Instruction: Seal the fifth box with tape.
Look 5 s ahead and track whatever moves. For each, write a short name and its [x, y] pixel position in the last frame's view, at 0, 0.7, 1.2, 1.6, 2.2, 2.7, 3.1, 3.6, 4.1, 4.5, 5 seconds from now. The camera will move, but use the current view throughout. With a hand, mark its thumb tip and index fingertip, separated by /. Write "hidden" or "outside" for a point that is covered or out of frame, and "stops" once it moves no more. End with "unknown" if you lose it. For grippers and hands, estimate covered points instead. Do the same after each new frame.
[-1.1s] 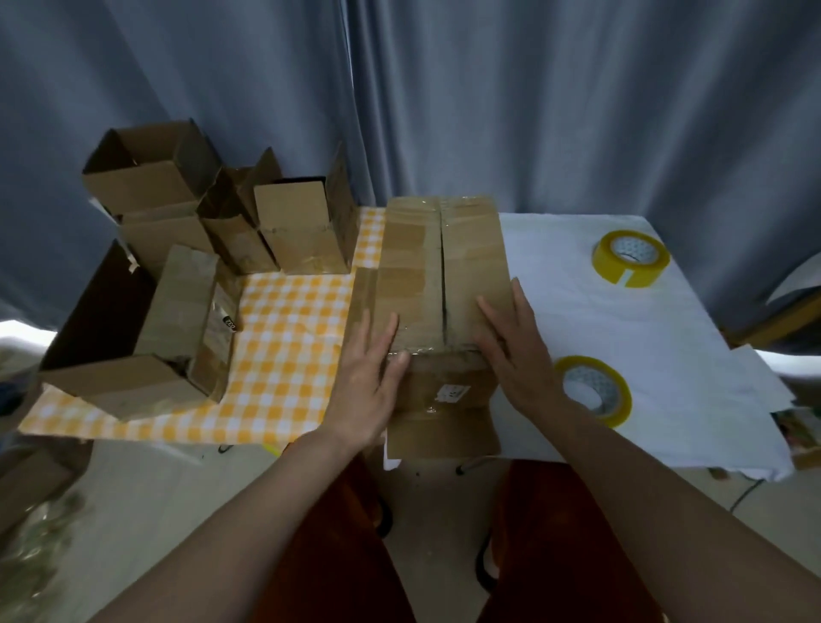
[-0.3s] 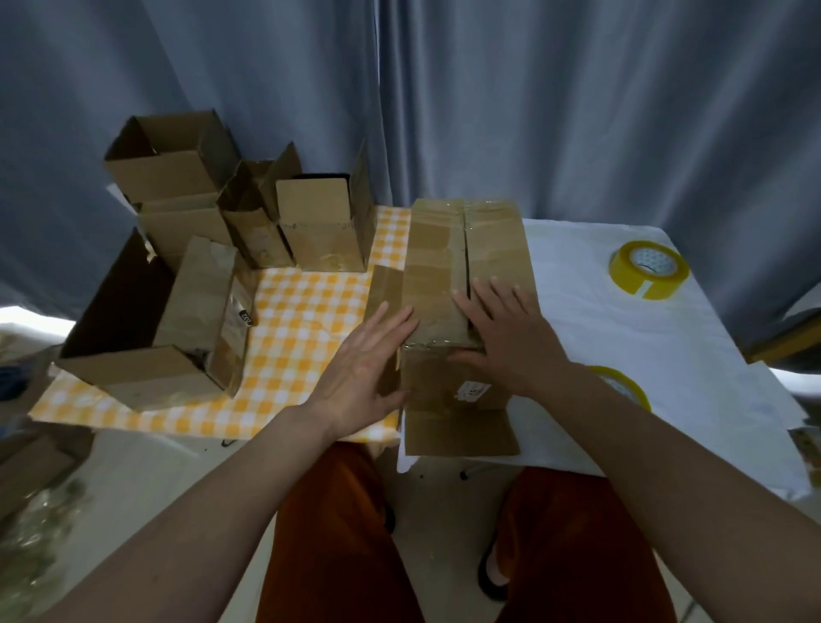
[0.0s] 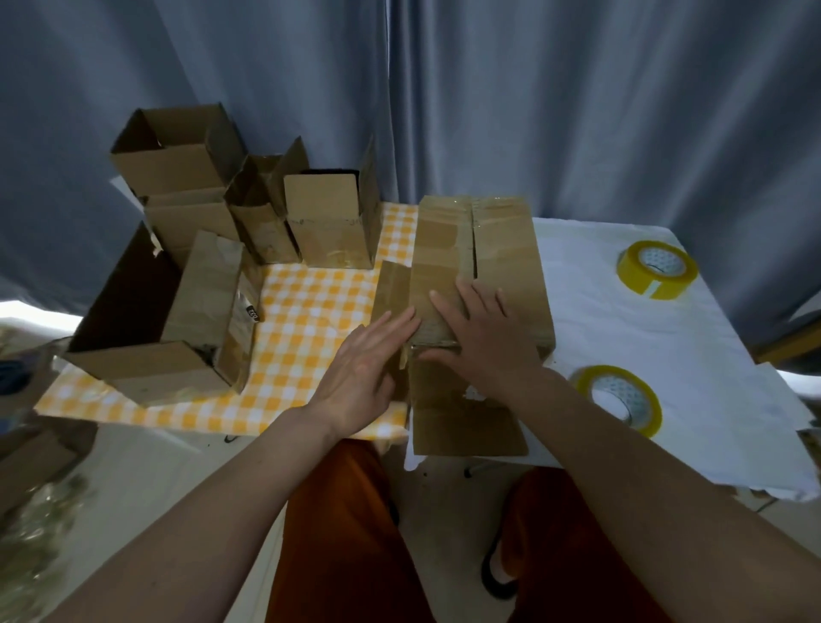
brown cardboard box with white shipping labels: [475, 319] [473, 319] [473, 314] [472, 316] [479, 310] [482, 305] [481, 304] [479, 306] [477, 307] [434, 291] [464, 273]
left hand: [385, 377]/[413, 314] [363, 368]/[408, 314] [395, 369]/[399, 334] [420, 314]/[409, 306] [466, 316]/[440, 274] [481, 345]/[439, 286] [478, 357]/[438, 287] [487, 363]/[462, 281] [494, 342]/[472, 272] [391, 325]/[380, 273] [401, 324]/[382, 287]
right hand: [418, 348]/[434, 285] [396, 352]/[427, 289] [403, 345]/[434, 299] [410, 368]/[423, 298] [532, 335]/[521, 299] [561, 308]/[536, 297] [488, 326]/[503, 284] [494, 348]/[492, 304] [499, 273]/[497, 244] [516, 315]/[505, 334] [531, 278]/[532, 269]

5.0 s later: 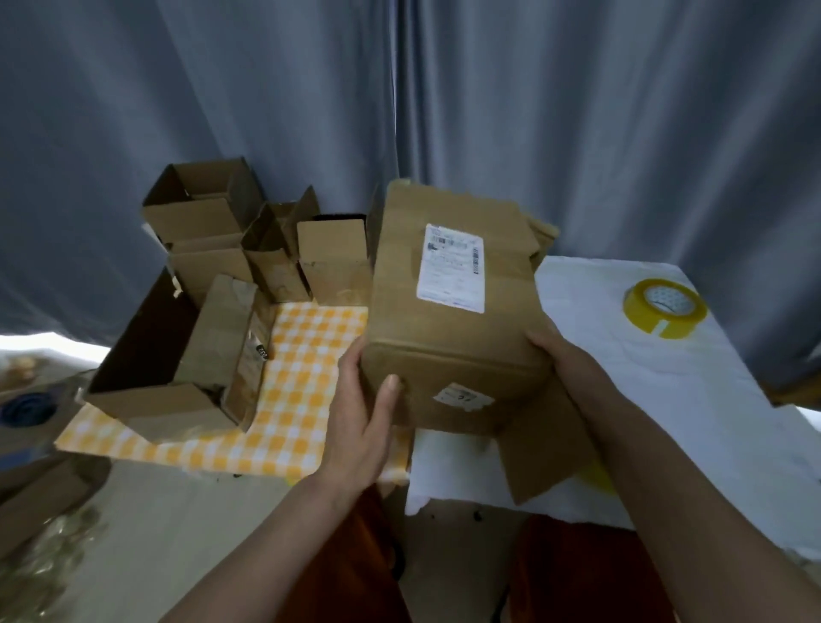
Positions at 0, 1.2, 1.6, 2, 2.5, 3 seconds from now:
brown cardboard box with white shipping labels: [459, 321] [460, 364] [396, 366] [319, 364] [266, 362] [275, 351]
left hand: [395, 373]/[379, 335] [428, 407]/[388, 299] [310, 322]/[314, 323] [211, 327]/[211, 272] [169, 366]/[168, 313] [195, 338]/[204, 288]
right hand: [527, 324]/[528, 315] [536, 395]/[537, 386] [471, 351]/[470, 320] [402, 340]/[392, 286] [337, 336]/[345, 285] [336, 319]/[354, 281]

